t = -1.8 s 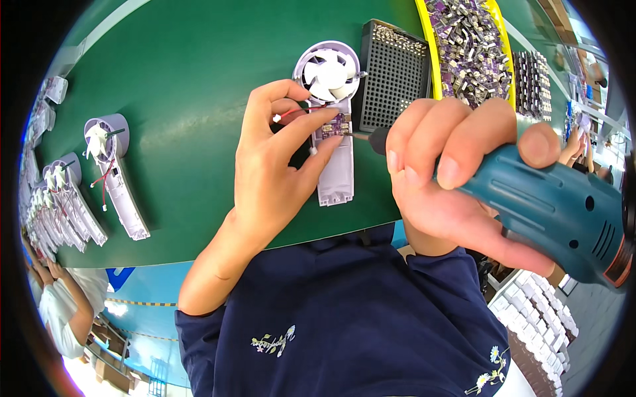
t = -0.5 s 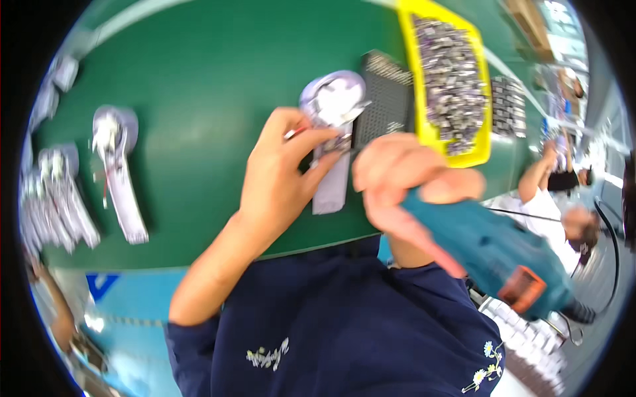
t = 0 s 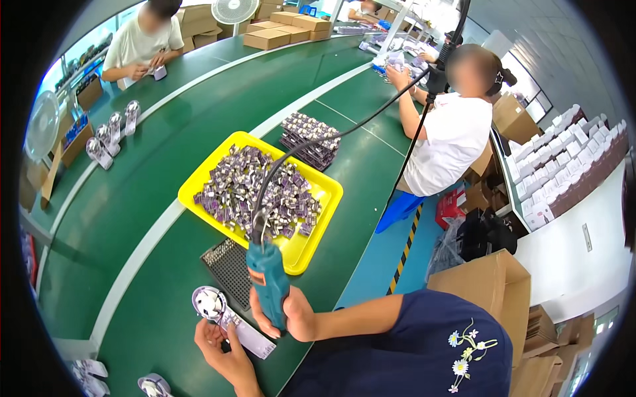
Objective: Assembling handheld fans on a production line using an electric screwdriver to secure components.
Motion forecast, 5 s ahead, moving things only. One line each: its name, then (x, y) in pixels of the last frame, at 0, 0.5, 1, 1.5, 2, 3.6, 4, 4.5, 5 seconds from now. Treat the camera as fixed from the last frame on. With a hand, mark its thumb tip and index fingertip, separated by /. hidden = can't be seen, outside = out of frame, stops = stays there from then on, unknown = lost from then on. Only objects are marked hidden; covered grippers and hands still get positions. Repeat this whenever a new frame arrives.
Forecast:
teal electric screwdriver: (268, 283) (266, 299) (256, 290) (260, 286) (244, 251) (348, 255) (331, 256) (301, 193) (238, 207)
lilac handheld fan housing: (231, 321) (240, 316) (227, 314) (236, 313) (211, 271) hidden hidden hidden hidden
lilac handheld fan housing: (155, 387) (155, 387) (155, 387) (155, 387) (155, 387) (155, 387) (155, 387) (193, 348) (215, 334)
left hand: (229, 326)/(217, 321) (227, 329)/(224, 326) (218, 324)/(217, 324) (222, 324)/(222, 325) (199, 284)/(201, 288) (101, 182)/(104, 185) (186, 373)/(155, 362) (194, 354)/(187, 349) (221, 341)/(216, 338)
right hand: (292, 296)/(245, 291) (266, 331)/(262, 318) (250, 323)/(250, 311) (253, 323)/(254, 306) (226, 281)/(233, 269) (341, 283)/(328, 270) (326, 270)/(319, 267) (298, 227)/(294, 212) (253, 223)/(253, 204)

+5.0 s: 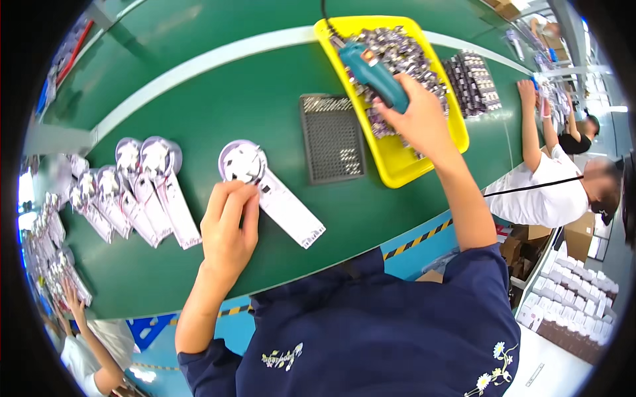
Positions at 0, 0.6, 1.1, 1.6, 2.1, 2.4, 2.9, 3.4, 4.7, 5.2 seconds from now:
teal electric screwdriver: (378, 79) (274, 163) (275, 167) (270, 182) (477, 158) (480, 178) (471, 173) (478, 177) (416, 201) (400, 230)
lilac handheld fan housing: (268, 189) (258, 208) (249, 215) (258, 215) (266, 197) (286, 190) stops
small purple circuit board: hidden (268, 200) (265, 200) (268, 201) (270, 201) (287, 192) (289, 193) (289, 191) (293, 187) (299, 188)
left hand: (256, 196)/(255, 190) (253, 191)/(251, 186) (252, 193)/(252, 186) (267, 210)/(259, 192) (267, 212)/(259, 195) (285, 204)/(277, 189) (286, 204)/(277, 190) (286, 202)/(278, 185) (301, 213)/(299, 196) (298, 200)/(288, 185)
right hand: (382, 104)/(394, 88) (275, 201)/(280, 173) (275, 201)/(281, 179) (282, 207)/(280, 176) (520, 199)/(448, 115) (495, 241)/(455, 145) (492, 230)/(453, 143) (510, 235)/(479, 144) (481, 263)/(390, 178) (444, 305)/(372, 202)

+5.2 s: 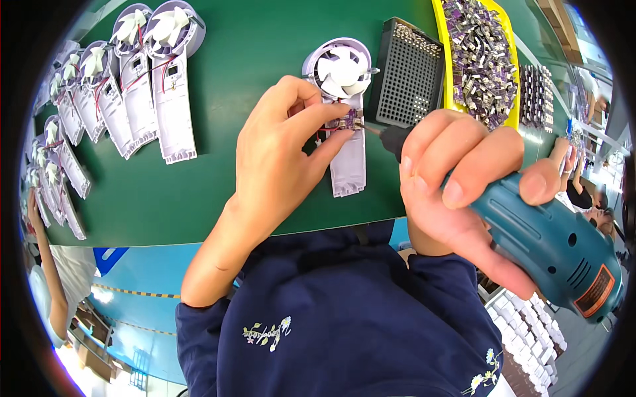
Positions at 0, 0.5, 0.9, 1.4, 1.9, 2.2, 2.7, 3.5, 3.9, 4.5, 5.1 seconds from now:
teal electric screwdriver: (522, 226) (511, 240) (526, 228) (525, 120) (524, 217) (513, 219) (501, 254) (517, 217) (514, 231) (507, 220) (549, 192)
left hand: (340, 135)/(337, 111) (341, 138)/(339, 113) (342, 138)/(342, 121) (352, 142)/(348, 123) (345, 133)/(347, 114) (343, 135)/(348, 115) (346, 134)/(345, 116) (344, 133)/(350, 104) (346, 132)/(345, 107) (347, 139)/(348, 113) (341, 125)/(343, 104)
right hand: (511, 316)/(551, 191) (485, 322)/(514, 190) (514, 321)/(554, 186) (575, 191)/(549, 89) (515, 307)/(548, 174) (506, 309)/(530, 166) (470, 314)/(483, 201) (498, 294)/(502, 159) (491, 315)/(512, 185) (492, 316)/(599, 202) (564, 260)/(582, 136)

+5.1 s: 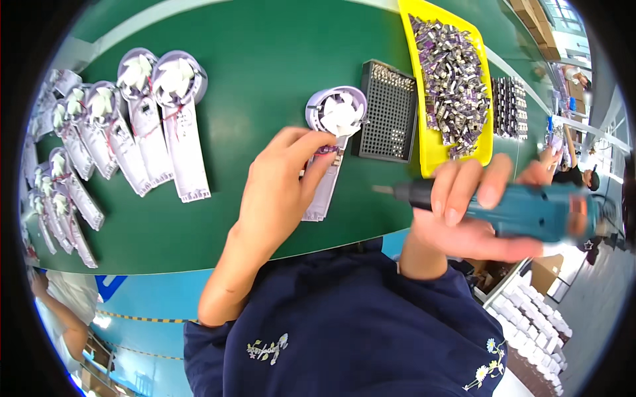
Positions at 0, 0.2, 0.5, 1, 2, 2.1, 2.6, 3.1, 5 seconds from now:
teal electric screwdriver: (507, 206) (409, 167) (381, 153) (401, 149) (463, 197) (462, 207) (438, 199) (462, 200) (487, 104)
lilac handheld fan housing: (330, 151) (330, 154) (342, 152) (369, 145) outside outside outside hidden hidden
lilac handheld fan housing: (183, 123) (183, 123) (183, 123) (183, 123) (183, 123) (183, 123) (183, 123) (183, 123) (294, 145)
small purple circuit board: (331, 154) (331, 157) (341, 155) (365, 148) hidden hidden hidden hidden hidden
left hand: (331, 160)/(331, 142) (326, 155)/(327, 142) (329, 155)/(331, 137) (361, 148)/(365, 130) outside outside outside unknown
right hand: (527, 259)/(537, 156) (384, 182)/(399, 141) (349, 173)/(354, 144) (370, 166)/(374, 136) (446, 200)/(442, 195) (444, 201)/(439, 197) (428, 198)/(425, 188) (467, 208)/(450, 179) (468, 121)/(479, 110)

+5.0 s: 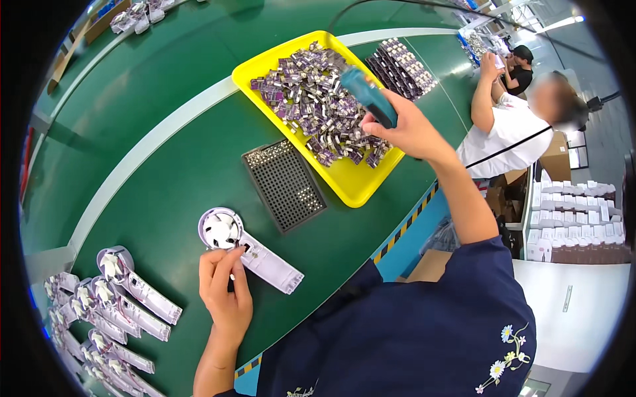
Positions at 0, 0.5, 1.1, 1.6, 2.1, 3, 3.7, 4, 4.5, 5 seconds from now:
teal electric screwdriver: (371, 97) (388, 114) (373, 119) (271, 224) (262, 223) (256, 234) (260, 235) (255, 242) (450, 160) (423, 187)
lilac handheld fan housing: (246, 248) (251, 244) (257, 247) (264, 237) (270, 244) (274, 248) (266, 240) (263, 247) (254, 247) (262, 252)
left hand: (235, 260)/(240, 250) (237, 254)/(236, 249) (239, 258)/(237, 257) (235, 246)/(229, 241) (238, 247)/(233, 242) (238, 250)/(230, 242) (257, 258)/(243, 242) (254, 256)/(242, 241) (262, 258)/(249, 244) (274, 256)/(256, 243)
right hand: (364, 127)/(369, 108) (370, 128)/(384, 118) (360, 132)/(380, 115) (269, 244)/(268, 221) (262, 248)/(260, 227) (262, 252)/(252, 227) (269, 262)/(261, 228) (267, 272)/(257, 233) (500, 201)/(459, 101) (469, 226)/(408, 166)

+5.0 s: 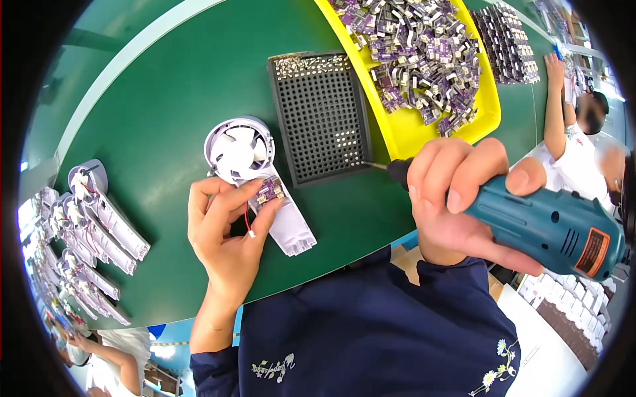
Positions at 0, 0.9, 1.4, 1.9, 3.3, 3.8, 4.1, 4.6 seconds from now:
teal electric screwdriver: (522, 218) (595, 222) (555, 297) (488, 227) (454, 311) (391, 313) (372, 276) (386, 153)
lilac handheld fan housing: (264, 187) (274, 177) (271, 171) (275, 175) (281, 181) (274, 178) (275, 178) (256, 172)
small purple circuit board: (268, 191) (278, 181) (274, 174) (278, 178) (284, 187) (277, 184) (275, 182) (262, 175)
left hand: (275, 203)/(256, 182) (283, 187)/(265, 173) (283, 182)/(265, 164) (285, 189)/(273, 176) (290, 195)/(276, 178) (285, 194)/(275, 174) (272, 191)/(267, 167) (247, 183)/(245, 160)
right hand: (533, 292)/(532, 186) (587, 277)/(613, 179) (529, 339)/(562, 276) (506, 307)/(409, 167) (461, 354)/(413, 297) (371, 338)/(313, 278) (300, 283)/(304, 262) (340, 191)/(350, 155)

